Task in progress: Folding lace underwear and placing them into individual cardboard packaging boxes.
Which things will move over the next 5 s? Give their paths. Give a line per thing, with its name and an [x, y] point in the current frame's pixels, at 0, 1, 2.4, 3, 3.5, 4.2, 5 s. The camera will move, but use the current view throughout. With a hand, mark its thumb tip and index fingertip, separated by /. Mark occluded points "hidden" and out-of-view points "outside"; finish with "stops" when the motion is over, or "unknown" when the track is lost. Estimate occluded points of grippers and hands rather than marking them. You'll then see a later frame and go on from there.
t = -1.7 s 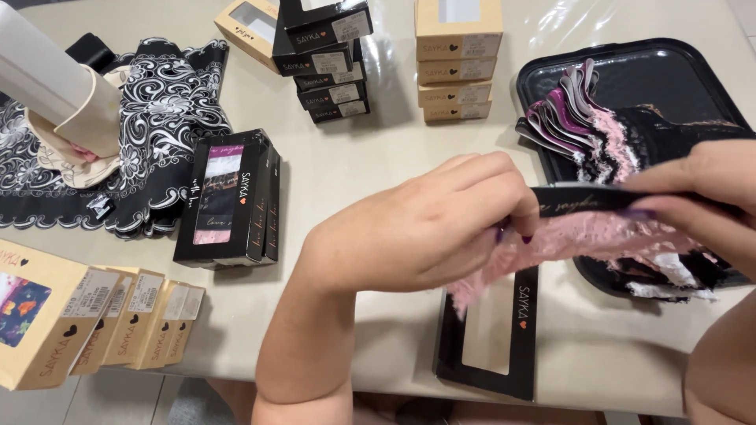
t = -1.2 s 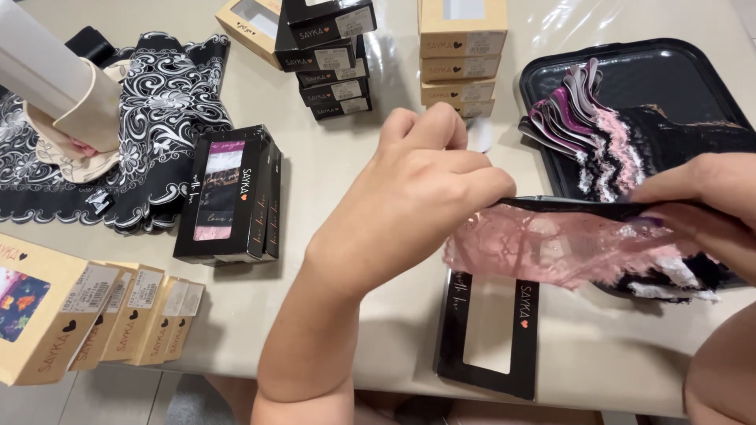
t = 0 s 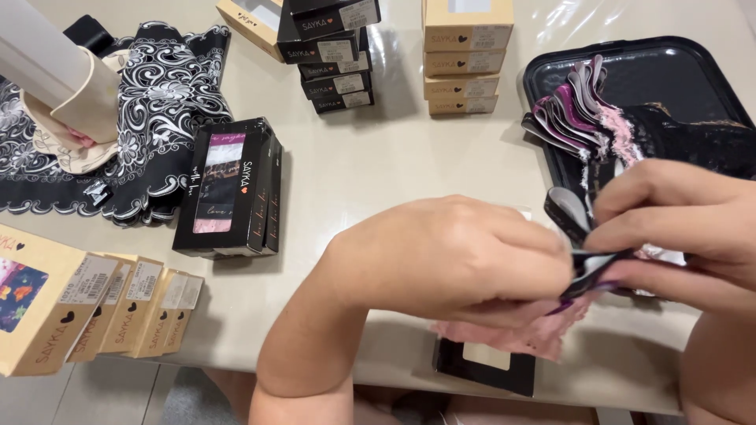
pink lace underwear with black waistband: [555, 309] [568, 293] [568, 239] [564, 232] [562, 243] [567, 218] [570, 247]
left hand: [558, 304]/[526, 290] [569, 257]/[572, 242] [554, 171]/[545, 195] [539, 179]/[525, 204] [557, 222]/[526, 213] [584, 225]/[552, 184] [565, 202]/[593, 166]
right hand: [607, 275]/[586, 252] [575, 298]/[632, 295] [590, 234]/[605, 207] [592, 223]/[591, 195] [588, 247]/[592, 226] [600, 215]/[585, 188] [608, 214]/[595, 165]

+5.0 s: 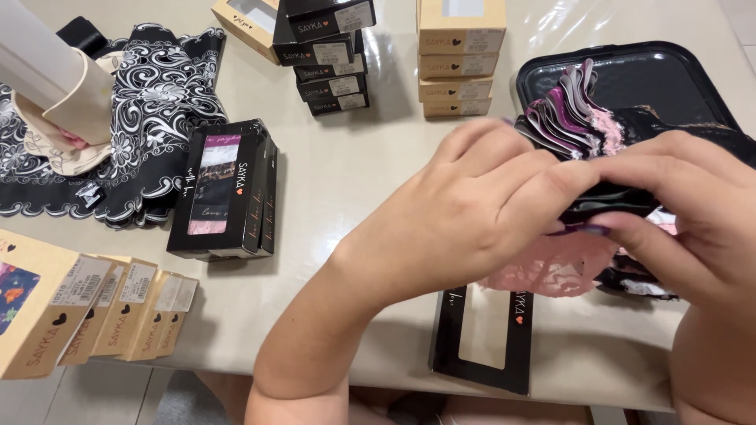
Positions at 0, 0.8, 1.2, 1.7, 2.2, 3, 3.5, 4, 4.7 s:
pink lace underwear with black waistband: [565, 246] [570, 247] [553, 270] [603, 177] [647, 142] [630, 218] [573, 227] [563, 164] [561, 186]
left hand: [559, 201]/[586, 166] [565, 214]/[562, 197] [575, 248]/[591, 214] [534, 206]/[513, 155] [538, 207]/[548, 186] [555, 207]/[562, 217] [565, 194]/[553, 216] [557, 154]/[529, 67] [550, 233]/[545, 167]
right hand: [601, 214]/[588, 165] [592, 210]/[583, 181] [592, 249]/[563, 196] [663, 155]/[651, 124] [744, 98]/[750, 61] [716, 185]/[667, 166] [626, 208]/[583, 208] [591, 162]/[589, 144] [598, 201]/[575, 193]

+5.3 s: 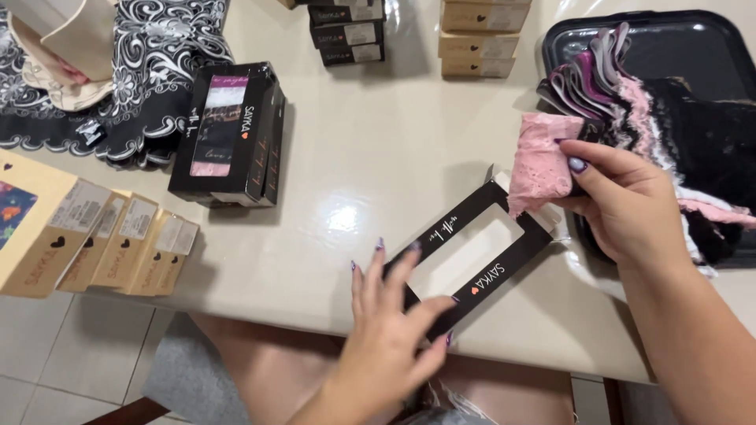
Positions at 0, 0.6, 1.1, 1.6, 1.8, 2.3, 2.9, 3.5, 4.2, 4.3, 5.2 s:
pink lace underwear with black waistband: [547, 162] [536, 194] [516, 240] [497, 261] [494, 265] [483, 274] [454, 284] [417, 295] [431, 304] [434, 307] [414, 312]
black SAYKA window box: [465, 260] [449, 246] [453, 257] [452, 260] [452, 264] [450, 267] [446, 276] [441, 282] [436, 288] [445, 294] [446, 297]
left hand: [444, 340]/[450, 303] [419, 322]/[395, 257] [403, 325]/[386, 273] [404, 331]/[388, 277] [406, 333]/[390, 280] [405, 337]/[392, 281] [404, 343]/[392, 284] [403, 346]/[393, 289] [395, 350]/[380, 300] [400, 354]/[387, 298] [399, 354]/[393, 295]
right hand: [579, 167]/[569, 146] [572, 211]/[556, 181] [565, 243]/[546, 216] [537, 253]/[532, 235] [542, 258]/[530, 231] [538, 254]/[512, 245] [546, 246]/[500, 258] [521, 239]/[464, 262] [537, 265]/[494, 270] [532, 268]/[491, 272] [520, 289]/[479, 285]

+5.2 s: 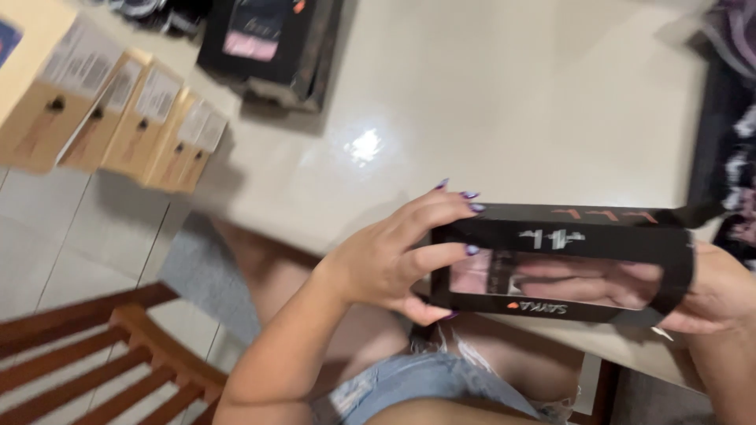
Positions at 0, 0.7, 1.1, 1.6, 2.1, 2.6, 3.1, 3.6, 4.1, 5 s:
pink lace underwear with black waistband: [481, 273] [523, 245] stops
black SAYKA window box: [555, 274] [603, 255] [597, 265] stops
black lace underwear with leopard waistband: outside outside outside outside outside outside outside outside [616, 153] outside
left hand: [453, 314]/[466, 250] [483, 285]/[520, 201] [458, 217]/[481, 192] [468, 209]/[504, 197] [555, 219]/[580, 185] outside [730, 148]/outside outside [709, 65]/[753, 20] outside
right hand: [619, 274]/[560, 256] outside outside outside outside outside outside outside unknown

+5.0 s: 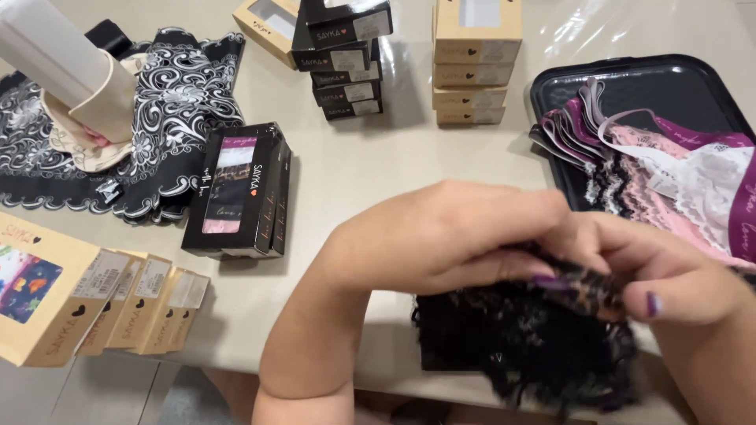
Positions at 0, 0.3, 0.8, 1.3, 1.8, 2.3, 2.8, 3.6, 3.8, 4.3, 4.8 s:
black lace underwear with leopard waistband: [537, 331] [567, 288] [591, 262] [593, 253] [564, 249] [528, 219] [559, 250] [582, 269] [584, 286] [586, 311] [579, 244]
left hand: [547, 271]/[554, 258] [520, 289]/[509, 270] [530, 248]/[508, 243] [535, 231]/[526, 205] [504, 217]/[483, 211] [462, 201]/[442, 201] [554, 313]/[497, 280] [522, 237]/[559, 229] [548, 249]/[538, 250] [575, 303]/[583, 293] [576, 231]/[553, 216]
right hand: [632, 303]/[557, 262] [619, 285]/[600, 296] [658, 247]/[657, 234] [680, 242]/[674, 228] [662, 225]/[634, 194] [622, 210]/[604, 203] [601, 240]/[578, 204] [609, 291]/[621, 256] [595, 320]/[620, 296] [616, 363]/[658, 356] [619, 262]/[636, 229]

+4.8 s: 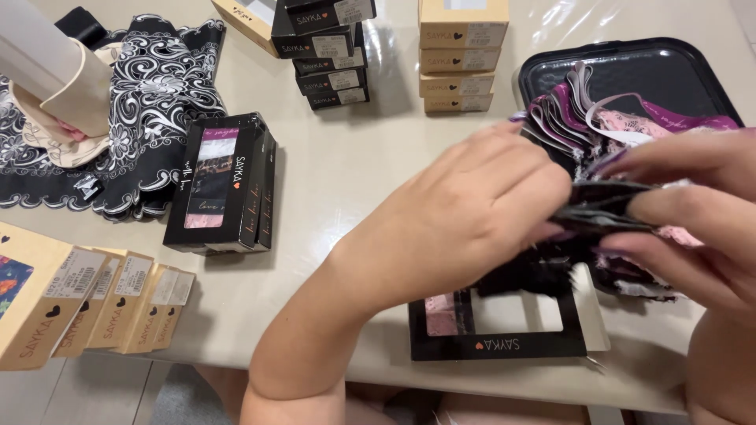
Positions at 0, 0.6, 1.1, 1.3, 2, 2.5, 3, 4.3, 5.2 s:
black lace underwear with leopard waistband: [567, 236] [580, 239] [575, 249] [578, 238] [624, 161] [646, 159] [615, 199] [582, 196] [556, 181]
left hand: [563, 223]/[540, 208] [561, 212]/[528, 193] [558, 232]/[570, 207] [568, 225]/[569, 207] [552, 218]/[547, 135] [555, 186]/[548, 170] [537, 209]/[548, 208] [521, 192]/[514, 211] [552, 164]/[544, 107]
right hand: [608, 253]/[625, 219] [603, 227]/[585, 191] [594, 233]/[598, 205] [597, 233]/[606, 207] [663, 153]/[685, 88] [745, 124]/[742, 55] [684, 187]/[651, 151] [607, 169]/[597, 148] [600, 168]/[617, 171]

